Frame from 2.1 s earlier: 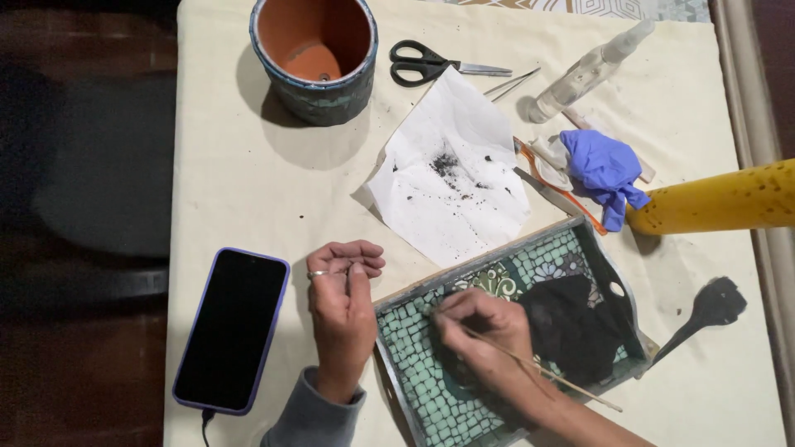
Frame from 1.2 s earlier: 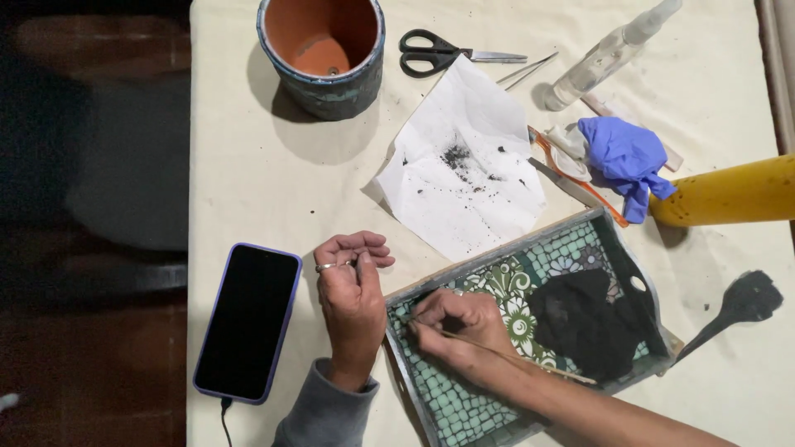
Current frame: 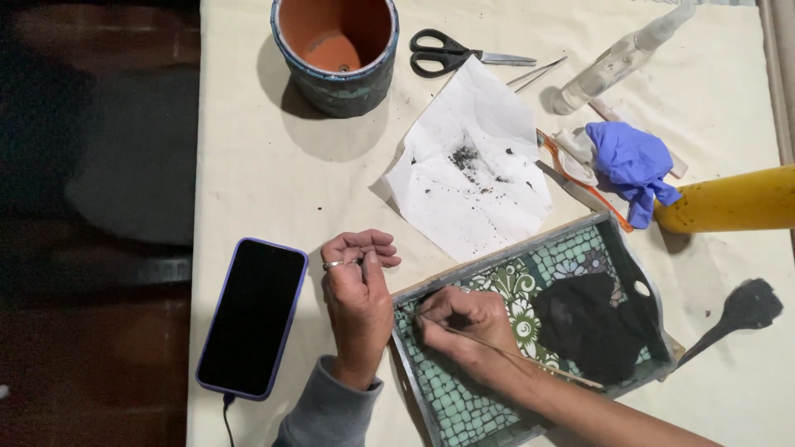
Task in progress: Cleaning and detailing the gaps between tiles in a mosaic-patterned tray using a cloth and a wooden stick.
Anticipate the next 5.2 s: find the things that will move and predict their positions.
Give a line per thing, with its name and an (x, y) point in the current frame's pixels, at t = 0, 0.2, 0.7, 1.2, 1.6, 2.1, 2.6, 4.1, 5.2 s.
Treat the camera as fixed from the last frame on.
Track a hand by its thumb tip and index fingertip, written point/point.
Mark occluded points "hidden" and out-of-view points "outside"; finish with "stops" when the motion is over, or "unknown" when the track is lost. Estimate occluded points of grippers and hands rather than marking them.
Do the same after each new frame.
thin wooden stick: (509, 353) (508, 351) (498, 359) (496, 361) (512, 388) (510, 371) (608, 380) (521, 379) (444, 389)
black cloth: (591, 327) (591, 327) (591, 327) (591, 327) (591, 327) (591, 327) (579, 329) (456, 346) (494, 332)
right hand: (418, 330)/(423, 335) (420, 322)/(423, 329) (411, 333)/(415, 339) (412, 338)/(419, 344) (424, 364)/(433, 372) (424, 357)/(437, 364) (561, 358)/(553, 324) (472, 330)/(492, 327) (420, 363)/(434, 365)

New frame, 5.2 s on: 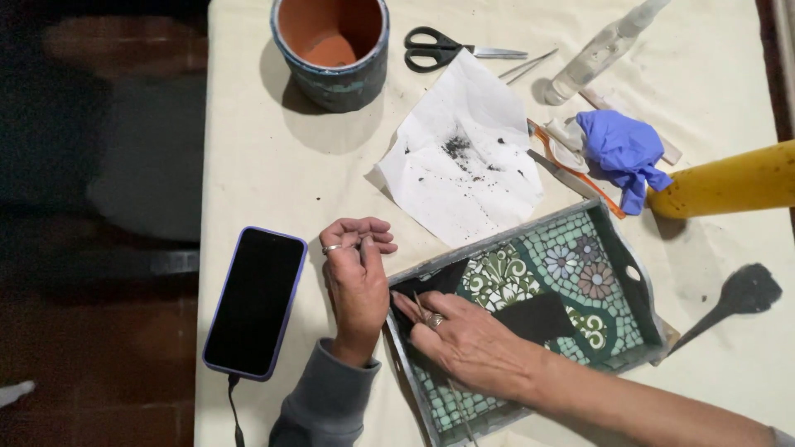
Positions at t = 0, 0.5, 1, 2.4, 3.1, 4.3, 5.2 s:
thin wooden stick: (445, 368) (448, 364) (444, 361) (541, 292) (481, 163) (582, 303) (494, 346)
black cloth: (491, 310) (498, 314) (502, 312) (530, 315) stops
left hand: (376, 240)/(364, 228) (380, 245)/(352, 224) (379, 237)/(350, 224) (363, 239)/(346, 220) (414, 198)/(418, 185) (393, 213)/(382, 177) (385, 235)/(362, 207)
right hand: (421, 343)/(435, 345) (421, 342)/(435, 339) (414, 338)/(427, 330) (468, 261)/(472, 254) (433, 189)/(433, 180) (462, 273)/(471, 278) (416, 318)/(433, 317)

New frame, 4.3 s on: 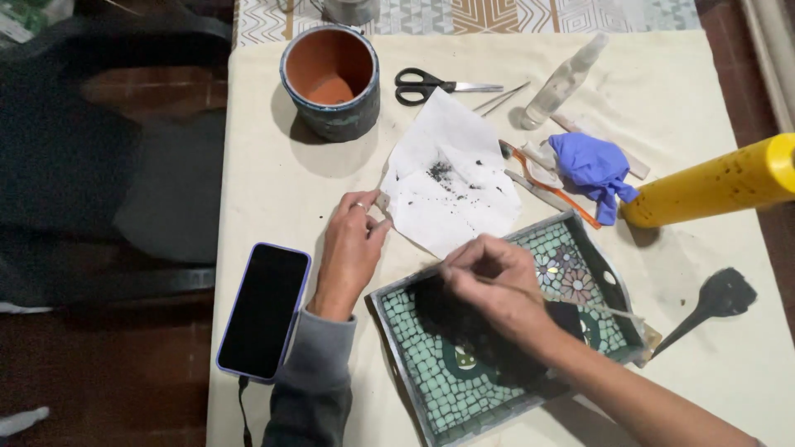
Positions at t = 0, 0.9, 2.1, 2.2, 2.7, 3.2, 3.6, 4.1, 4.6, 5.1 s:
thin wooden stick: (547, 292) (476, 338) (471, 337) (472, 337) (472, 339) (470, 341) (473, 345) (480, 340) (481, 340) (475, 335)
left hand: (386, 226)/(375, 196) (378, 244)/(358, 221) stops
right hand: (442, 271)/(451, 276) (406, 316)/(421, 315) (407, 315)/(421, 314) (407, 315)/(424, 314) (406, 315)/(418, 315) (406, 319)/(416, 318) (404, 323)/(424, 321) (405, 325)/(426, 322) (408, 323)/(431, 322) (408, 315)/(420, 315)

